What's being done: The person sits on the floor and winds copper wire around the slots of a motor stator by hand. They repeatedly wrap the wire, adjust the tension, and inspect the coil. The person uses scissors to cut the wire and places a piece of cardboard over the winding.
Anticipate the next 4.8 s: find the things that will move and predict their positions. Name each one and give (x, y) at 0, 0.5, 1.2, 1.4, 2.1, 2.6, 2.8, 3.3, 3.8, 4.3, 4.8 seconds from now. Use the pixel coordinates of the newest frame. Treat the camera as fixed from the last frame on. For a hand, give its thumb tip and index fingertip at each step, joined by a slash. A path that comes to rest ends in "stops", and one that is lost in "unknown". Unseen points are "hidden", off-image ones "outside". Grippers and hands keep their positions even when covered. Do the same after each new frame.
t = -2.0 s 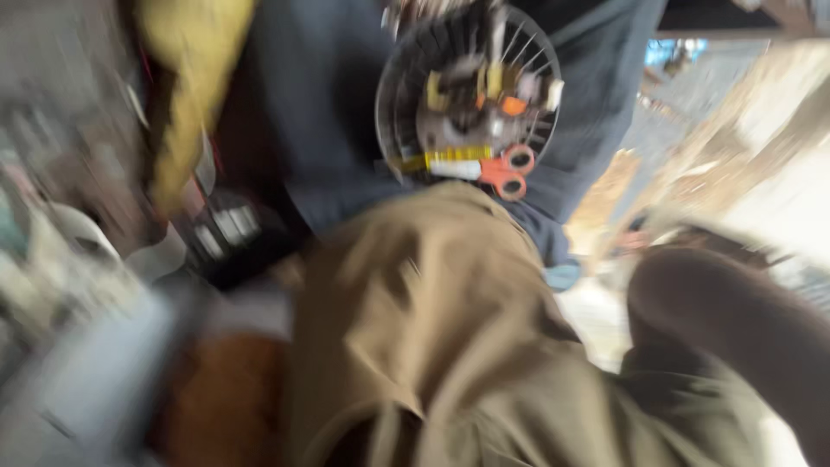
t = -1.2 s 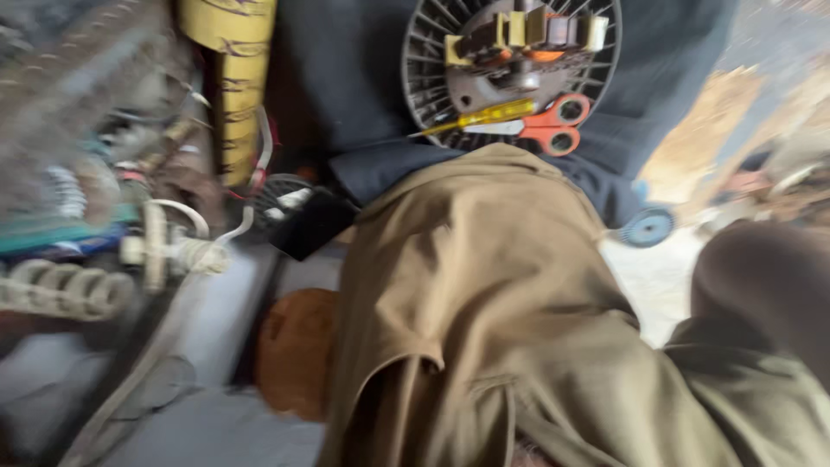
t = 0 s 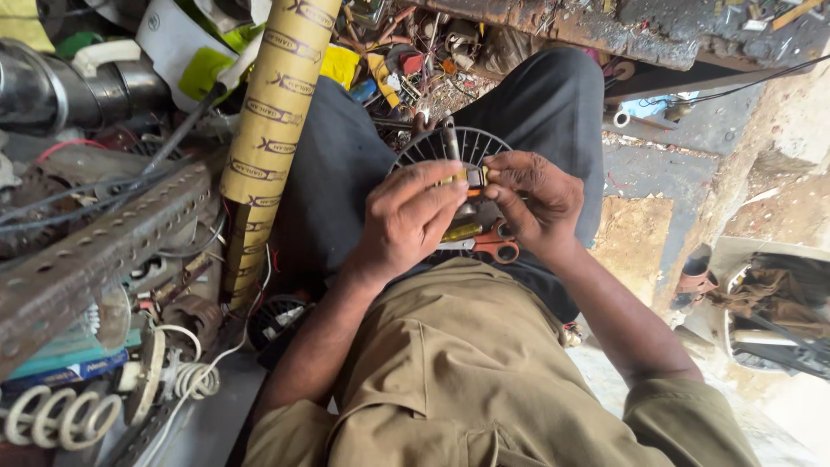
thin copper wire: hidden hidden hidden hidden (565, 108) (526, 63) (527, 63) (528, 64) (530, 64) (525, 71) (520, 78)
left hand: (453, 206)/(452, 194) (451, 208)/(449, 197) (487, 163)/(482, 157) (457, 210)/(463, 202) (464, 212)/(470, 208) (486, 152)/(475, 147) (471, 155)/(474, 151) (487, 149)/(482, 142) (496, 149)/(485, 140) (469, 171)/(460, 166) (464, 204)/(467, 192)
right hand: (492, 190)/(500, 181) (494, 195)/(492, 183) (489, 201)/(494, 190) (511, 211)/(509, 200) (534, 219)/(528, 209) (494, 124)/(498, 117) (491, 230)/(494, 215) (497, 182)/(498, 176) (505, 137)/(509, 136) (495, 143)/(496, 134) (508, 157)/(512, 147)

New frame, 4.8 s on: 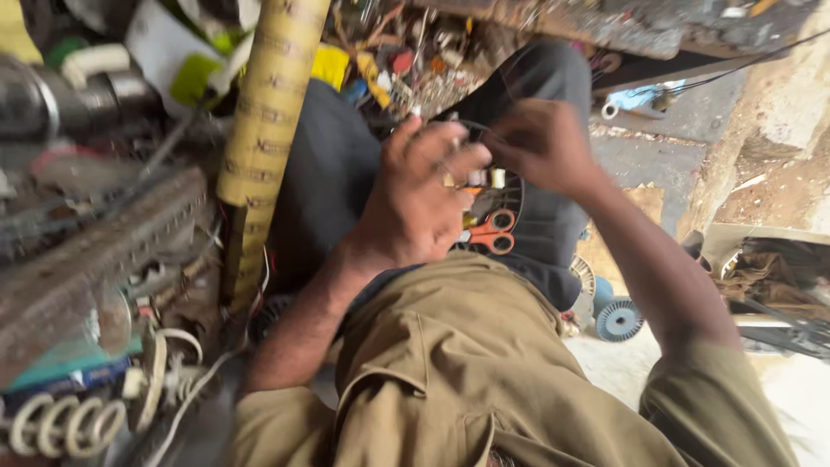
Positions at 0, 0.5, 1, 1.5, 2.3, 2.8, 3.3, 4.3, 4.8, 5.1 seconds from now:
slotted metal motor stator with shaft: (467, 179) (456, 181) (463, 192) (451, 197) (454, 187) (452, 178) (453, 181) (449, 181) (454, 174) (461, 179)
thin copper wire: (508, 75) (495, 99) (480, 124) (465, 150) (502, 135) (520, 127) (518, 120) (513, 100) (499, 46) (532, 98)
left hand: (455, 203)/(458, 191) (455, 212)/(451, 205) (457, 188)/(460, 183) (453, 145)/(453, 139) (501, 128)/(495, 125) (469, 210)/(466, 191) (427, 193)/(424, 176) (486, 137)/(482, 128) (471, 132)/(457, 128) (453, 192)/(454, 190)
right hand: (499, 154)/(502, 144) (502, 188)/(503, 179) (503, 217)/(503, 208) (479, 200)/(487, 196) (652, 73)/(661, 74) (583, 63)/(589, 55) (495, 151)/(483, 125) (484, 181)/(487, 170) (482, 132)/(480, 121) (503, 197)/(497, 185)

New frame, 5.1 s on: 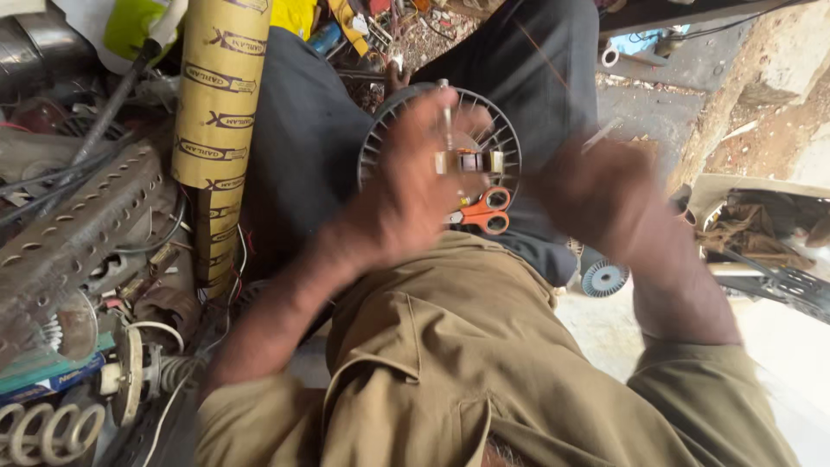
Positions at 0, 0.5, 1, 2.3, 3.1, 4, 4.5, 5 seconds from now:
slotted metal motor stator with shaft: (460, 162) (456, 169) (445, 168) (455, 153) (468, 159) (457, 167) (447, 160) (463, 166)
thin copper wire: (547, 62) (506, 91) (498, 84) (587, 34) hidden (509, 87) (521, 43) outside
left hand: (451, 178)/(453, 175) (469, 145)/(473, 131) (469, 113)/(461, 103) (463, 191)/(478, 179) (478, 175)/(464, 159) (472, 119)/(472, 111) (490, 114)/(471, 103) (492, 118)/(479, 114)
right hand: (507, 180)/(501, 167) (488, 207)/(492, 198) (486, 186)/(489, 183) (561, 172)/(565, 167) (482, 78)/(490, 68) (482, 187)/(483, 178) (488, 134)/(492, 129) (495, 103)/(495, 97)

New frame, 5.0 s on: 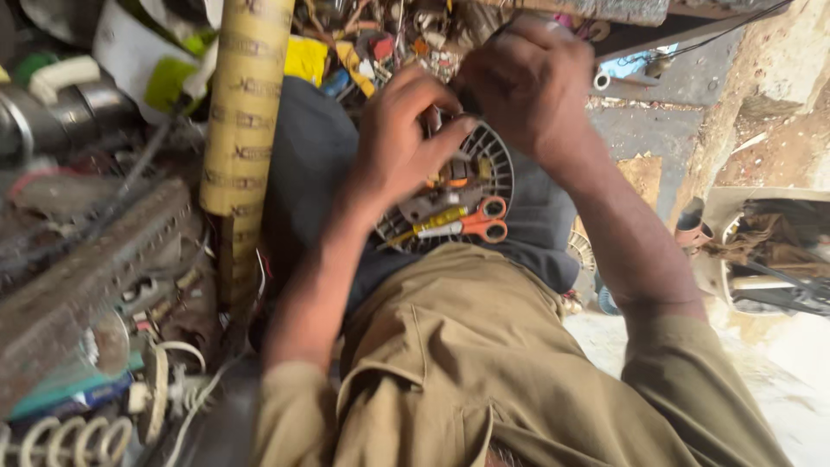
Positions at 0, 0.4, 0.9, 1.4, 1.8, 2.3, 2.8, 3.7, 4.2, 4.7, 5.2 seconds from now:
slotted metal motor stator with shaft: (450, 171) (455, 161) (458, 169) (456, 173) (445, 171) (453, 173) (458, 166) (459, 176) (466, 162) (450, 167) (448, 171)
thin copper wire: (503, 29) hidden hidden hidden hidden hidden (525, 41) hidden hidden hidden hidden
left hand: (472, 127)/(461, 125) (446, 192)/(454, 179) (453, 190)/(459, 179) (450, 208)/(448, 197) (474, 130)/(458, 121) (464, 133)/(456, 127) (458, 197)/(453, 191) (466, 147)/(455, 134) (458, 187)/(463, 177) (462, 197)/(462, 186) (468, 135)/(457, 126)
right hand: (479, 119)/(479, 114) (493, 153)/(493, 142) (509, 191)/(512, 187) (523, 161)/(526, 154) (465, 132)/(477, 130) (469, 101)/(472, 95) (516, 129)/(525, 124) (469, 118)/(472, 109) (486, 127)/(489, 119) (556, 154)/(575, 134) (469, 112)/(473, 105)

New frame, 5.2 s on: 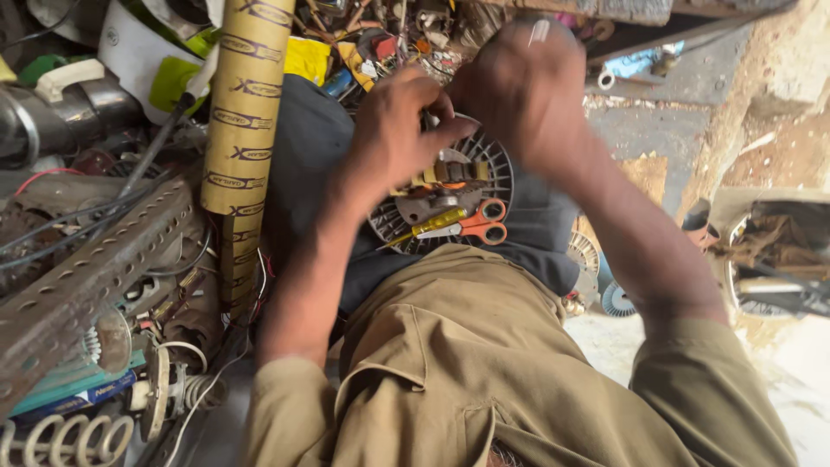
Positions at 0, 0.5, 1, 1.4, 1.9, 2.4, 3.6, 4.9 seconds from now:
thin copper wire: hidden hidden hidden (472, 105) (499, 111) hidden hidden hidden
left hand: (466, 136)/(454, 126) (454, 156)/(452, 152) (445, 197)/(446, 192) (453, 151)/(458, 142) (472, 122)/(460, 110) (468, 121)/(454, 115) (470, 123)/(449, 113) (449, 126)/(443, 117)
right hand: (468, 111)/(471, 104) (475, 118)/(479, 110) (489, 150)/(488, 139) (482, 223)/(472, 209) (469, 175)/(483, 172) (480, 118)/(477, 107) (484, 110)/(487, 106) (476, 196)/(480, 182)

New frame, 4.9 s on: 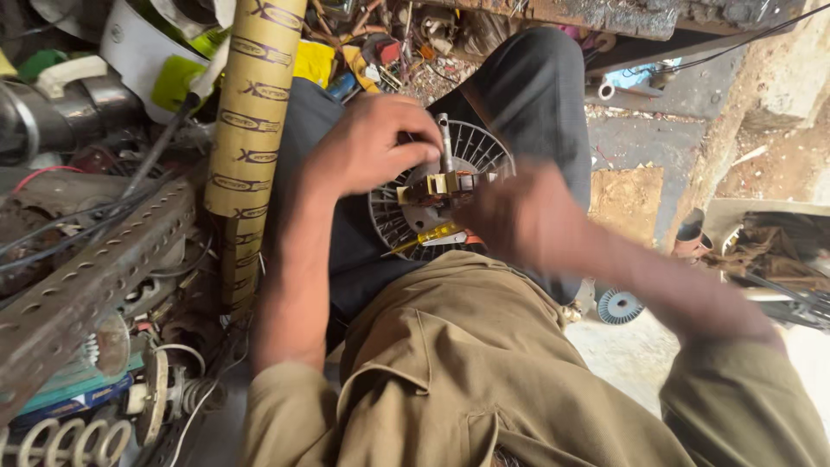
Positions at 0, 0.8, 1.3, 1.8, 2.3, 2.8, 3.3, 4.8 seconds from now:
slotted metal motor stator with shaft: (449, 184) (449, 186) (459, 196) (451, 187) (447, 174) (452, 203) (466, 188) (496, 180)
thin copper wire: hidden hidden hidden hidden hidden (467, 117) (467, 117) (529, 99)
left hand: (454, 137)/(448, 128) (449, 214)/(445, 207) (449, 195)/(459, 180) (463, 151)/(466, 142) (410, 188)/(398, 146) (425, 186)/(418, 156) (451, 181)/(452, 164) (478, 253)/(464, 199)
right hand: (477, 207)/(483, 193) (496, 182)/(501, 175) (503, 222)/(495, 209) (475, 213)/(480, 201) (505, 115)/(512, 95) (487, 208)/(477, 187) (494, 213)/(486, 184) (587, 161)/(518, 121)

